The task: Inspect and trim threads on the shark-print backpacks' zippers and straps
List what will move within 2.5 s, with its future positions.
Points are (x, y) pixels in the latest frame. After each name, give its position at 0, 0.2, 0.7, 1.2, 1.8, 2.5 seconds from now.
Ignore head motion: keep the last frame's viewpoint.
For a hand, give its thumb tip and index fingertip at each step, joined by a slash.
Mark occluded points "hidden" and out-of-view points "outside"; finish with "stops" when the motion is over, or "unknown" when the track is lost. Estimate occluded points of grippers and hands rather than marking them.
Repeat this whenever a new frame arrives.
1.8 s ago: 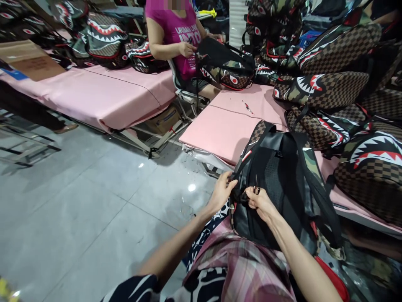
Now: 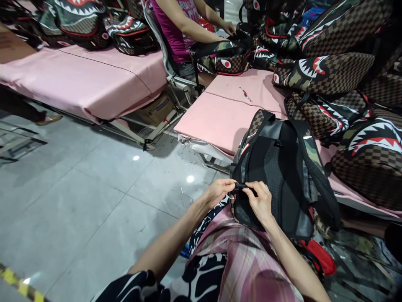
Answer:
small black thread snips: (249, 188) (249, 188) (256, 192) (255, 193) (264, 193) (253, 194)
left hand: (238, 187)/(239, 186) (239, 188)/(240, 187) (240, 189)/(242, 190) (241, 190)/(243, 190) (236, 195)/(237, 195) (242, 190)/(242, 193)
right hand: (245, 188)/(245, 188) (247, 189)/(246, 187) (251, 191)/(250, 190) (252, 193)/(251, 192) (257, 191)/(256, 190) (243, 193)/(244, 191)

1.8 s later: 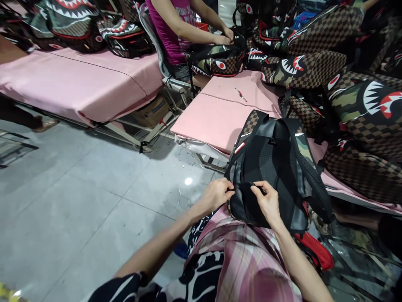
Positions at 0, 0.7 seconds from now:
small black thread snips: (259, 189) (250, 190)
right hand: (252, 187)/(252, 186) (239, 189)/(240, 188)

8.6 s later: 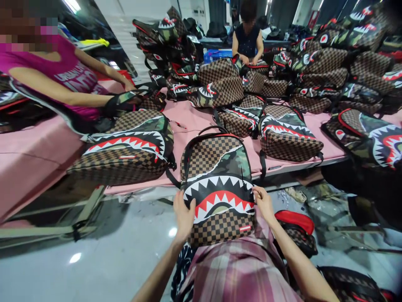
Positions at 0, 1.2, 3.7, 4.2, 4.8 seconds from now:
checkered shark-print backpack: (218, 189) (217, 184) (198, 176) (200, 177) (202, 186)
small black thread snips: (256, 194) hidden (248, 150) stops
left hand: (196, 196)/(191, 187) (237, 179)/(233, 184) (221, 178)/(222, 184) (214, 189)/(216, 195) (232, 243)/(238, 228)
right hand: (255, 192)/(252, 189) (251, 199)/(251, 200) unknown

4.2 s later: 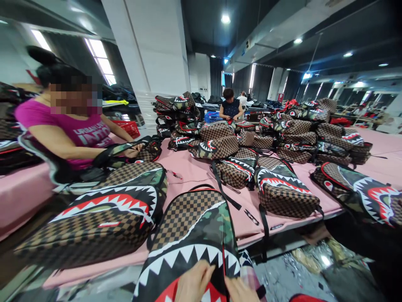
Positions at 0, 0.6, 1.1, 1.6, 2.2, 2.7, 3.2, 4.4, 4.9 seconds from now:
checkered shark-print backpack: (192, 250) (192, 264) (193, 257) (196, 245) (198, 267) (180, 299) (183, 268) (205, 284) (192, 293)
small black thread snips: (251, 216) (251, 216) (245, 217) (241, 218) (255, 222) hidden hidden hidden hidden
left hand: (209, 270)/(210, 280) outside outside (169, 229)/(169, 222) (185, 198)/(185, 195) outside outside (204, 269)/(202, 269) (152, 267)/(152, 267)
right hand: (225, 290)/(219, 273) outside/(234, 300) (228, 208)/(228, 208) (242, 214)/(242, 212) (254, 214)/(256, 217) (234, 235)/(237, 236) (233, 296)/(229, 280) (213, 238)/(210, 233) (220, 245)/(225, 245)

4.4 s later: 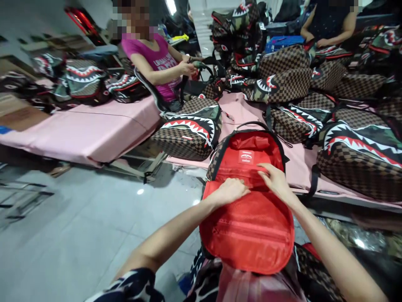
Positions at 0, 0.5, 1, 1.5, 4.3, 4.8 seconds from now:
checkered shark-print backpack: (248, 200) (238, 200) (248, 202) (251, 199) (257, 176) (275, 206)
left hand: (249, 191)/(247, 190) (213, 173)/(213, 173) (229, 187)/(234, 187) (233, 184)/(236, 186) (252, 177)/(247, 170) (238, 137)/(233, 137)
right hand: (260, 174)/(258, 170) (264, 182)/(268, 184) (273, 186)/(276, 189) (273, 184)/(277, 188) unknown

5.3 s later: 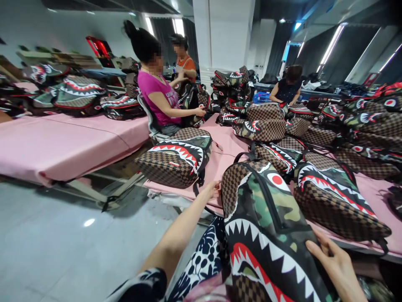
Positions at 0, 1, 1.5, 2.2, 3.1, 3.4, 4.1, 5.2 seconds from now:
checkered shark-print backpack: (270, 235) (241, 245) (242, 241) (243, 241) (246, 239) (247, 236) (252, 210) (234, 259)
right hand: (306, 242)/(306, 230) (249, 274)/(241, 269) (248, 271)/(242, 269) (254, 283)/(241, 272) (255, 294)/(241, 267) (274, 273)/(265, 271) (270, 245)/(262, 232) (241, 293)/(245, 278)

